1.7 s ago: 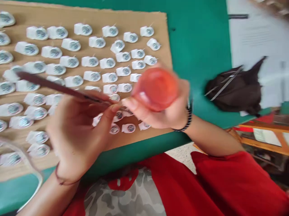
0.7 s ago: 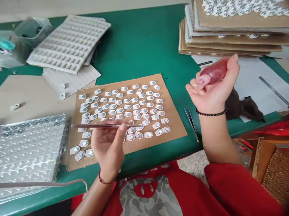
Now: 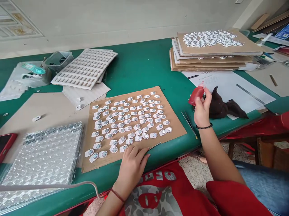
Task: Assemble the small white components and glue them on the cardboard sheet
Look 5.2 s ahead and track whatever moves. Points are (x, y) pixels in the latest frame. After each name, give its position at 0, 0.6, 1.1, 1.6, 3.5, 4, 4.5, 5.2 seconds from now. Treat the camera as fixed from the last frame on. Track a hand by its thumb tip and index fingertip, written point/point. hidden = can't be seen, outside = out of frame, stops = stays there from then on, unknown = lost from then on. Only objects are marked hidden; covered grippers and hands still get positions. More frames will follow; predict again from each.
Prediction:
red glue bottle: (196, 95) (185, 102) stops
shiny metal tweezers: (200, 102) (200, 102) (200, 102) (200, 102) hidden hidden (161, 147) (169, 159)
small white component with metal disc: hidden hidden hidden (159, 146) (137, 160) (127, 166) (126, 164) (123, 160)
left hand: (146, 153)/(149, 149) (149, 125)/(146, 123) (150, 127)/(149, 125) (153, 148)/(155, 145) (139, 160)/(142, 153) (130, 165)/(131, 158) (129, 164)/(128, 158) (126, 158)/(123, 156)
right hand: (195, 99)/(204, 89) (205, 105)/(210, 101) (209, 111)/(208, 109) (160, 145)/(159, 144) unknown

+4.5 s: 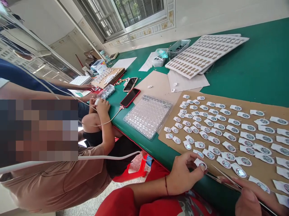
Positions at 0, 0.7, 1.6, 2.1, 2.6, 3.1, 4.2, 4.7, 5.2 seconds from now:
shiny metal tweezers: (244, 191) (265, 215) (264, 214) outside (265, 215) (263, 212) hidden hidden hidden
small white component with metal disc: (200, 164) (200, 158) (200, 159) (201, 161) (201, 159) (201, 161) (199, 162) (248, 186) outside
left hand: (207, 168)/(203, 161) (207, 161)/(201, 155) (204, 162)/(202, 157) (205, 163)/(202, 158) (206, 161)/(202, 157) (204, 162)/(202, 158) (202, 166)/(203, 157) unknown
right hand: (239, 187)/(229, 180) (231, 181)/(223, 175) (228, 179)/(221, 173) (225, 181)/(219, 174) (230, 185)/(223, 176) (226, 183)/(220, 175) outside unknown

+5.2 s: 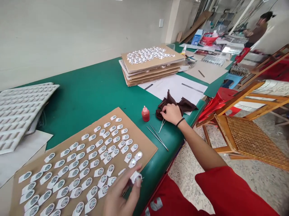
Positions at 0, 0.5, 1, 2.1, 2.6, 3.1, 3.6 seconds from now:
small white component with metal disc: (136, 178) (158, 132) (161, 125) (162, 126) (161, 126) (134, 171) outside
dark brown cloth: (173, 105) (169, 110) (167, 113) (169, 113) (169, 113) (171, 106) (171, 106)
left hand: (141, 179)/(139, 168) (161, 132)/(161, 131) (164, 125)/(162, 125) (163, 127)/(163, 126) (164, 127)/(163, 126) (134, 174)/(136, 165) outside
right hand: (159, 111)/(163, 109) (168, 117)/(169, 118) (167, 126)/(167, 126) (169, 124)/(169, 124) (168, 125)/(167, 126) (170, 109)/(170, 107) outside/(105, 214)

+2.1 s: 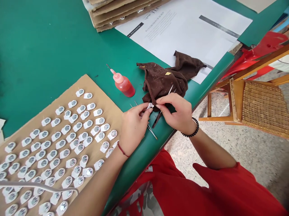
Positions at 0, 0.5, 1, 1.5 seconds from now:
small white component with metal disc: (150, 106) (149, 106) outside outside
dark brown cloth: (166, 80) (166, 80) (171, 69) (171, 69)
left hand: (152, 108)/(152, 105) (152, 108)/(153, 106) outside outside
right hand: (160, 105)/(160, 106) (160, 106)/(158, 108) (166, 76)/(166, 72) outside

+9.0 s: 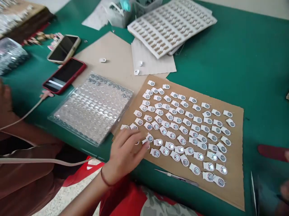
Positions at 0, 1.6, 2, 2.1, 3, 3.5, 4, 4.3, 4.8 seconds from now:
metal tweezers with yellowish end: (254, 192) (254, 192) (256, 195) (252, 198) outside outside outside stops
small white component with metal disc: (145, 142) (164, 151) (155, 185) (155, 187) (156, 183) stops
left hand: (143, 141)/(146, 137) (168, 156)/(165, 150) (163, 189)/(159, 180) (162, 190)/(158, 181) (163, 185)/(155, 181) stops

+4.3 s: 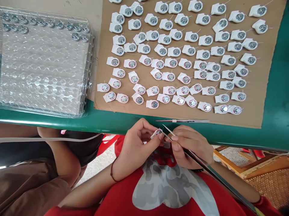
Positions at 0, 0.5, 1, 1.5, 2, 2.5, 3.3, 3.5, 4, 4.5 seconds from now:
metal tweezers with yellowish end: (209, 169) (207, 169) (206, 170) (210, 158) (209, 170) (206, 171) (202, 174) (197, 176) (201, 175) (198, 176)

